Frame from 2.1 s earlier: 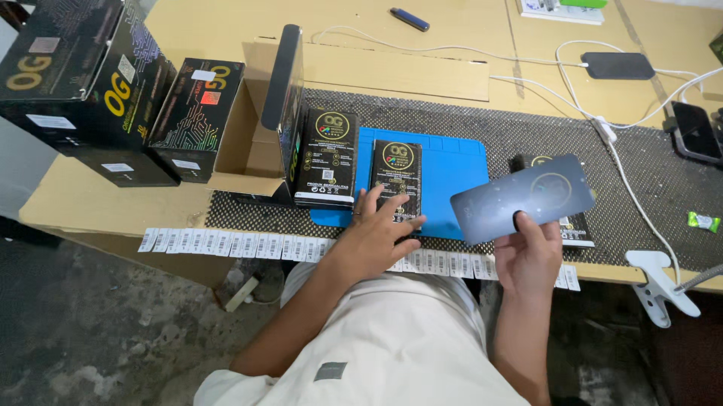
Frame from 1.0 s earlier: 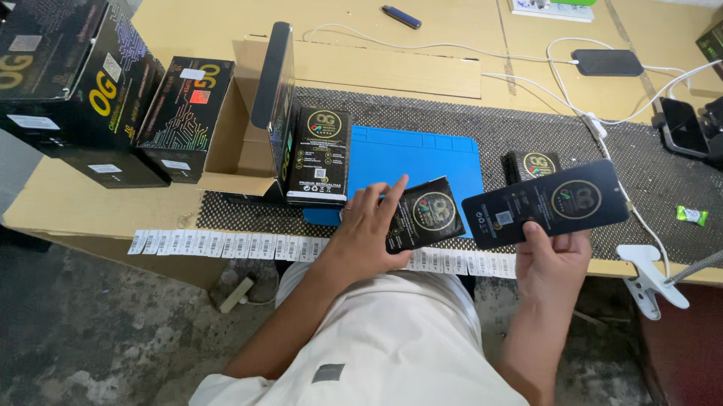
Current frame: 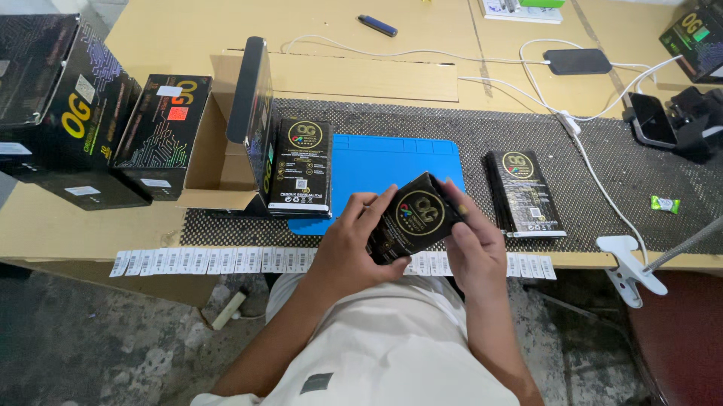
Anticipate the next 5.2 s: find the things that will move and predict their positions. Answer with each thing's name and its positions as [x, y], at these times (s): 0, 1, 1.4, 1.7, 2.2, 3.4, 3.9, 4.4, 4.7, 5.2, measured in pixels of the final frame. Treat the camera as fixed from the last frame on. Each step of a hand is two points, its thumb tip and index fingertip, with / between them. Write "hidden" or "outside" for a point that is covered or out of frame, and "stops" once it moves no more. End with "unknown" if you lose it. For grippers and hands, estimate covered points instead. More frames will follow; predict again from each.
black OG packaging sleeve: [409, 222] [547, 193] [543, 194] [533, 193] [524, 189] stops
black OG packaging sleeve: [302, 165] [302, 165] [302, 165] [302, 165] [305, 172] [396, 244] [382, 242] [347, 186] [351, 198] [342, 186]
phone screen panel with orange flex cable: hidden hidden hidden hidden hidden hidden [476, 246] [508, 209] [492, 215] [431, 246]
left hand: [406, 272]/[397, 193] [389, 248]/[390, 205] [364, 245]/[371, 216] [344, 238]/[345, 201] [343, 242]/[339, 208] [374, 279]/[363, 227] [367, 276]/[364, 229] [357, 249]/[368, 210] [360, 244]/[367, 223] [387, 275]/[411, 248]
right hand: [457, 229]/[451, 192] [560, 220]/[570, 197] [552, 219]/[559, 209] [542, 215]/[549, 206] [542, 208]/[559, 199] [471, 245]/[467, 235] [483, 261]/[472, 260] [542, 237]/[531, 232] [532, 237]/[521, 224] [464, 223]/[458, 230]

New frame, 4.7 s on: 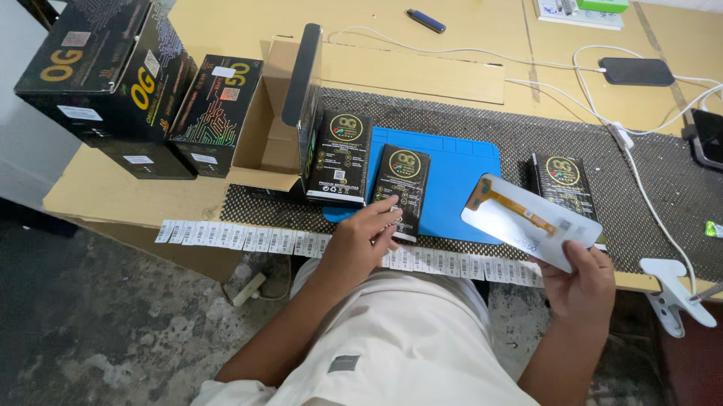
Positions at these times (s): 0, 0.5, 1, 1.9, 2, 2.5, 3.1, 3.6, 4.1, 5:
black OG packaging sleeve: [399, 191] [407, 177] stops
phone screen panel with orange flex cable: [531, 223] [467, 248] [435, 178] [440, 168] [439, 167] [440, 164] [426, 144] [405, 122] [429, 146] [444, 185]
left hand: [395, 238]/[404, 218] [420, 272]/[447, 248] [417, 257]/[422, 187] [434, 255]/[438, 183] [433, 254]/[436, 177] [430, 254]/[432, 169] [427, 239]/[428, 152] [414, 209]/[409, 135] [421, 201]/[422, 146] [431, 269]/[431, 202]
right hand: [573, 251]/[561, 236] [504, 228]/[498, 236] [477, 235]/[463, 213] [429, 253]/[428, 262] [436, 255]/[432, 260] [441, 249]/[436, 266] [420, 258]/[418, 256] [420, 281]/[426, 255] [430, 315]/[424, 302] [439, 269]/[442, 261]

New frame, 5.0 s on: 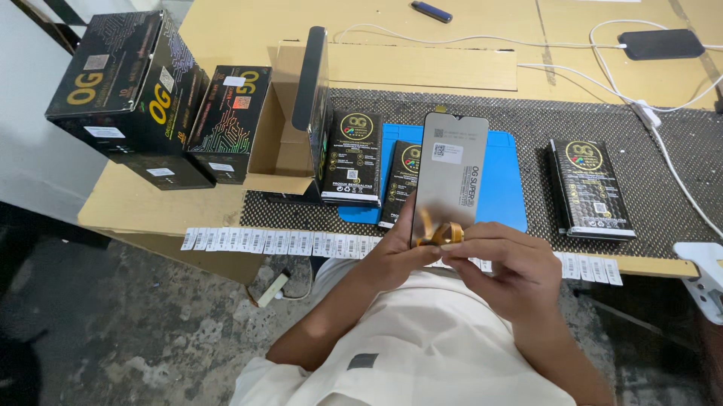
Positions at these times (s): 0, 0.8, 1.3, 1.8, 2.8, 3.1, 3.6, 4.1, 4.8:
phone screen panel with orange flex cable: [450, 180] [450, 185] [449, 185] [452, 187] [455, 186] [461, 187] [467, 190] [467, 192] [453, 185]
left hand: [442, 264]/[439, 198] [440, 268]/[440, 195] [430, 273]/[430, 204] [450, 277]/[451, 206] [449, 273]/[447, 203] [452, 283]/[449, 206] [458, 295]/[440, 205] [456, 297]/[430, 205] [451, 282]/[444, 205]
right hand: [448, 265]/[450, 257] [448, 266]/[451, 257] [447, 276]/[453, 262] [453, 285]/[461, 273] [458, 290]/[469, 278] [458, 296]/[476, 287] [461, 306]/[470, 297] [462, 307]/[462, 295] [451, 287]/[475, 277]

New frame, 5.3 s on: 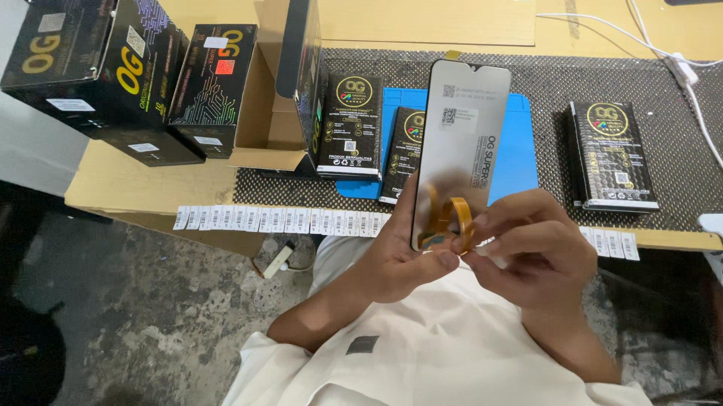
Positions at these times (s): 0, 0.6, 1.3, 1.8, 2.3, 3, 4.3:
phone screen panel with orange flex cable: [461, 156] [460, 154] [427, 131] [436, 139] [451, 155] [470, 195] [474, 150]
left hand: [453, 263]/[427, 174] [457, 249]/[450, 168] [434, 180]/[428, 140] [437, 200]/[435, 154] [441, 222]/[464, 172] [456, 254]/[477, 210] [472, 254]/[464, 158]
right hand: [463, 258]/[498, 252] [463, 278]/[485, 263] [421, 208]/[463, 139] [453, 221]/[481, 195] [454, 230]/[445, 217] [504, 152]/[498, 109] [477, 148]/[493, 104]

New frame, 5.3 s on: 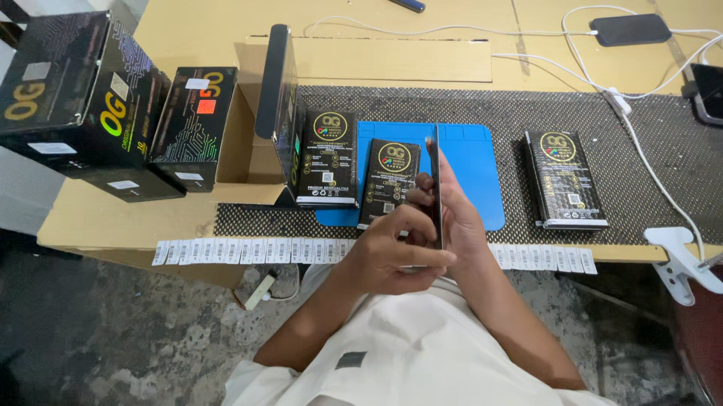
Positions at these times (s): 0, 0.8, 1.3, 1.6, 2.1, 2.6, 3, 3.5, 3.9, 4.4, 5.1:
phone screen panel with orange flex cable: [437, 192] [437, 221] [429, 243] [423, 236] [434, 193] [439, 189] [416, 167] [438, 163] [453, 163] [422, 129] [421, 139]
clear printed protective film: hidden hidden hidden hidden hidden hidden hidden [438, 163] [444, 170] [402, 206] [437, 252]
left hand: [446, 274]/[453, 271] [449, 235]/[454, 228] [446, 195]/[453, 181] [432, 184]/[438, 170] [400, 240]/[413, 210] [393, 224]/[397, 228] [367, 214]/[365, 213] [392, 230]/[389, 214] [421, 238]/[418, 216] [404, 217]/[391, 191] [377, 219]/[374, 189]
right hand: [443, 191]/[432, 150] [438, 215]/[436, 140] [435, 254]/[419, 164] [430, 244]/[423, 163] [438, 194]/[441, 145] [506, 185]/[458, 150] [500, 175]/[484, 154] [519, 154]/[520, 150] [484, 147]/[481, 154] [431, 256]/[431, 257] [523, 254]/[518, 253]

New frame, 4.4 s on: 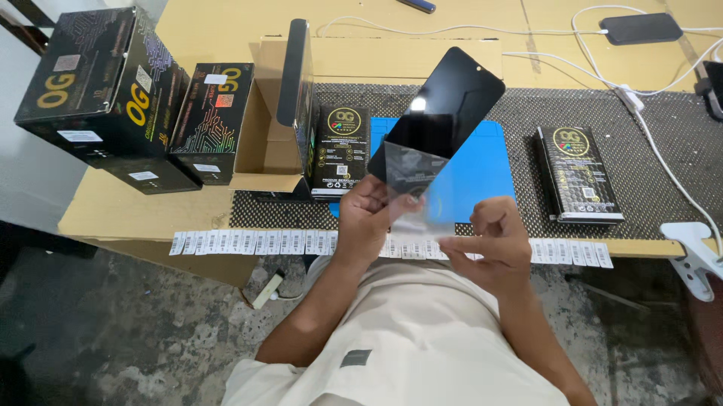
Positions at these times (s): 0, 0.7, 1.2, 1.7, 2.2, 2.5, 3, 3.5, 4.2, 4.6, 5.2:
phone screen panel with orange flex cable: [436, 121] [435, 131] [447, 166] [439, 177] [443, 183] [448, 184] [440, 185] [443, 189] [442, 188] [448, 191] [452, 200]
clear printed protective film: [416, 197] [451, 243] [461, 236] [441, 251] [441, 252] [438, 255] [433, 252] [434, 254] [449, 202] [450, 191] [452, 200]
left hand: [417, 208]/[404, 183] [391, 210]/[387, 181] [392, 230]/[391, 202] [374, 226]/[371, 190] [376, 221]/[371, 174] [374, 221]/[368, 172] [365, 218]/[361, 178] [368, 221]/[363, 180] [374, 223]/[372, 183] [381, 224]/[379, 183] [379, 222]/[382, 187]
right hand: [445, 247]/[445, 247] [538, 244]/[532, 243] [548, 238]/[537, 231] [523, 250]/[513, 248] [522, 259]/[515, 257] [525, 262]/[519, 260] [514, 255]/[512, 260] [522, 264]/[515, 261] [527, 231]/[520, 225] [532, 213]/[529, 211] [533, 223]/[530, 215]

